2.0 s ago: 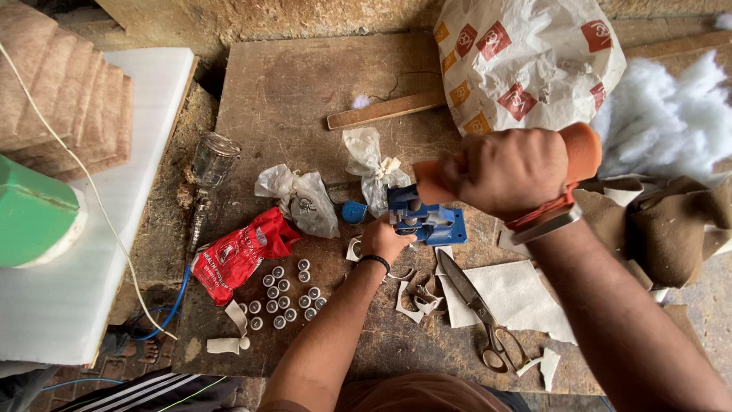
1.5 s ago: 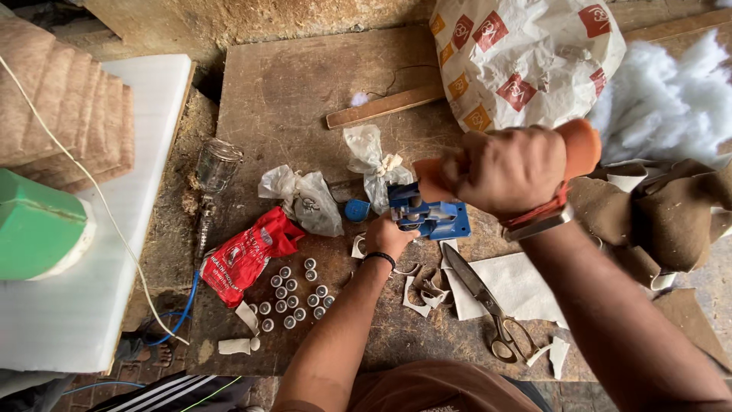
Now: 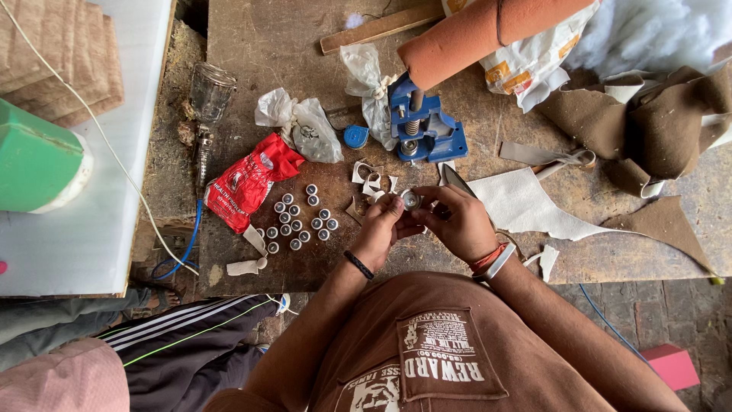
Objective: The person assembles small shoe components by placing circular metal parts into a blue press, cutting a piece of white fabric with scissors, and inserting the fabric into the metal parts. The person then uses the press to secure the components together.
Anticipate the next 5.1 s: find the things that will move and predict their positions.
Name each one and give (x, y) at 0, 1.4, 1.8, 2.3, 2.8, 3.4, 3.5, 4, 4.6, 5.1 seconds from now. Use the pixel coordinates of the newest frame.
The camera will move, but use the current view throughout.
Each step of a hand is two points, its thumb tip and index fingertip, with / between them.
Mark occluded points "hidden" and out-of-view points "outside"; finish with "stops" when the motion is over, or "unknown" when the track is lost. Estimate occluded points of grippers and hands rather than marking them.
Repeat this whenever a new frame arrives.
small round metal die: (409, 200) (395, 232) (387, 228) (376, 224) stops
short white fabric strip: (242, 268) (242, 268) (242, 268) (242, 268) (242, 268) (242, 268) (242, 268) (248, 262) (253, 257) hidden
left hand: (398, 199)/(410, 202) (399, 227)/(399, 233) (386, 229)/(378, 223) (381, 230)/(372, 220) (379, 231)/(375, 220) (381, 229)/(381, 217) (373, 225)/(371, 210) (253, 222)/(247, 223) (251, 223)/(241, 221) (256, 229)/(246, 223)
right hand: (415, 216)/(415, 191) (404, 227)/(403, 222) (410, 248)/(412, 241) (414, 253)/(411, 247) (416, 254)/(413, 247) (415, 252)/(414, 246) (414, 252)/(414, 246) (398, 268)/(397, 262) (380, 266)/(382, 259) (382, 266)/(382, 260)

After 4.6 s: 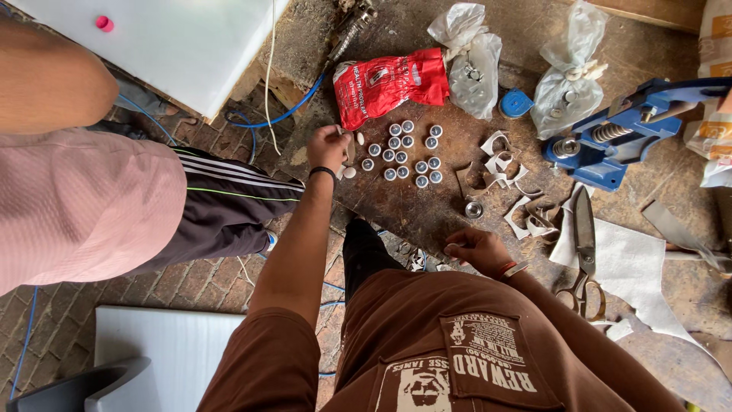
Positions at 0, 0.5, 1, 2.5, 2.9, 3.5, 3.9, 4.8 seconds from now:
short white fabric strip: (340, 171) hidden hidden (326, 176) stops
short brown-backed fabric strip: (349, 151) (342, 144) (297, 149) stops
left hand: (350, 136)/(340, 127) (350, 144)/(344, 132) (354, 162)/(354, 153) (360, 173)/(362, 159) (386, 175)/(387, 156) (424, 185)/(431, 170) (414, 151)/(413, 137) (404, 146)/(401, 131)

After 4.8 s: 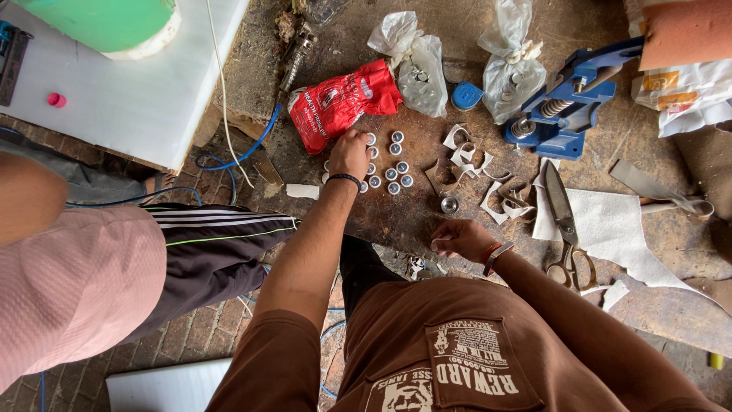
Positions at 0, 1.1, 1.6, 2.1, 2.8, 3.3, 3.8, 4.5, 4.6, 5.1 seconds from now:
large metal scissors: (566, 227) (566, 227) (570, 243) (567, 248) (574, 264) (574, 260) (568, 278) (568, 339) (562, 343) (575, 322)
large white fabric sheet: (606, 229) (606, 229) (606, 229) (606, 229) (606, 229) (606, 229) (606, 229) (606, 229) (614, 257) (592, 242)
bunch of holed fabric scraps: (479, 172) (479, 172) (500, 193) (506, 196) (535, 192) (476, 189) (639, 230) outside stops
left hand: (371, 152)/(366, 138) (369, 157)/(366, 141) (490, 219)/(492, 177) (497, 207)/(503, 170) (514, 194)/(538, 184) (465, 191)/(457, 169) (616, 234)/(620, 219) (530, 194)/(537, 192) (595, 255)/(611, 240) (523, 262)/(528, 240)
right hand: (433, 245)/(434, 240) (461, 181)/(468, 182) (563, 261)/(570, 249) (551, 283)/(563, 269) (541, 286)/(552, 286) (544, 286)/(555, 286) (541, 284)/(551, 284) (533, 351)/(524, 369) (524, 357)/(517, 372) (542, 339)/(536, 360)

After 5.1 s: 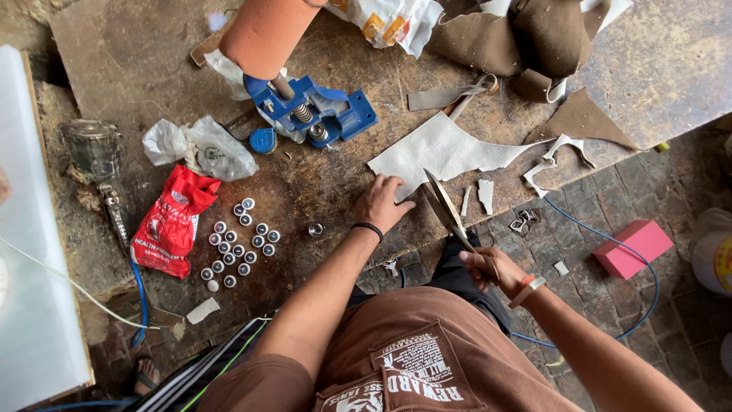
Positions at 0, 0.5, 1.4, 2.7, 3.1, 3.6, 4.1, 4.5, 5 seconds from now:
large metal scissors: (457, 227) (448, 205) (428, 175) (418, 169) (428, 191) (437, 183) (436, 168) (434, 158) (451, 124)
large white fabric sheet: (435, 154) (430, 145) (417, 139) (454, 133) stops
small white-and-brown fabric patch: hidden hidden hidden (390, 176) (374, 114) (397, 125) (398, 129) (403, 132) (392, 172)
left hand: (409, 206)/(399, 187) (405, 195)/(403, 196) (405, 193)/(403, 192) (389, 171)/(385, 167) (372, 122)/(368, 112) (399, 130)/(394, 126) (405, 135)/(397, 126) (409, 137)/(400, 128) (387, 164)/(394, 163)
right hand: (463, 253)/(475, 271) (448, 236)/(464, 245) (430, 203)/(450, 211) (421, 200)/(431, 213) (438, 239)/(434, 234) (430, 228)/(437, 236) (429, 219)/(434, 222) (431, 208)/(434, 213) (439, 185)/(438, 181)

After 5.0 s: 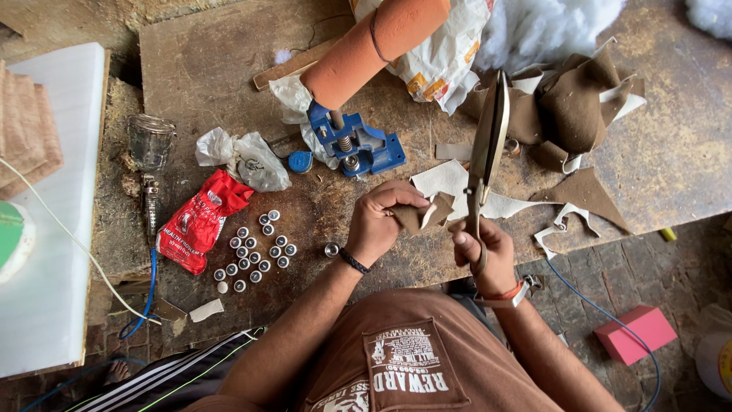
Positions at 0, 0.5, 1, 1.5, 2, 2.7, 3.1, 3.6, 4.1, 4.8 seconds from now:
large metal scissors: (478, 183) (469, 172) (490, 179) (468, 196) (447, 207) (442, 210) (431, 218) (425, 210) (419, 208) (414, 206)
small white-and-brown fabric patch: (419, 215) (436, 221) (445, 221) (417, 183) (421, 170) (409, 166) (376, 159) (367, 161) (363, 158) (359, 165)
left hand: (415, 207)/(422, 207) (423, 236)/(439, 211) (388, 200)/(385, 160) (407, 177)/(405, 175) (411, 164)/(408, 166) (399, 163)/(396, 166) (367, 151)/(364, 145) (362, 152)/(359, 148) (363, 151)/(360, 151) (368, 169)/(350, 135)
right hand: (458, 235)/(457, 231) (444, 219)/(442, 217) (464, 217)/(458, 225) (456, 239)/(452, 245) (436, 275)/(442, 266) (439, 271)/(446, 271) (431, 276)/(442, 280) (427, 264)/(441, 269) (423, 262)/(436, 264) (425, 263)/(434, 261)

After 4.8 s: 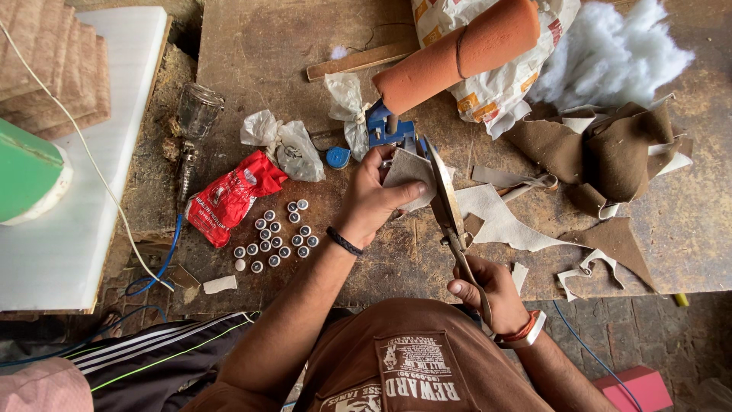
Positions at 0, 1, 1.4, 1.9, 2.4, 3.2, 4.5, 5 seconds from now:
left hand: (420, 186)/(406, 149) (405, 166)/(405, 163) (418, 179)/(417, 178) (416, 177)/(415, 177) (415, 176)/(414, 176) (422, 183)/(420, 178) (421, 172)/(422, 168) (428, 183)/(426, 181)

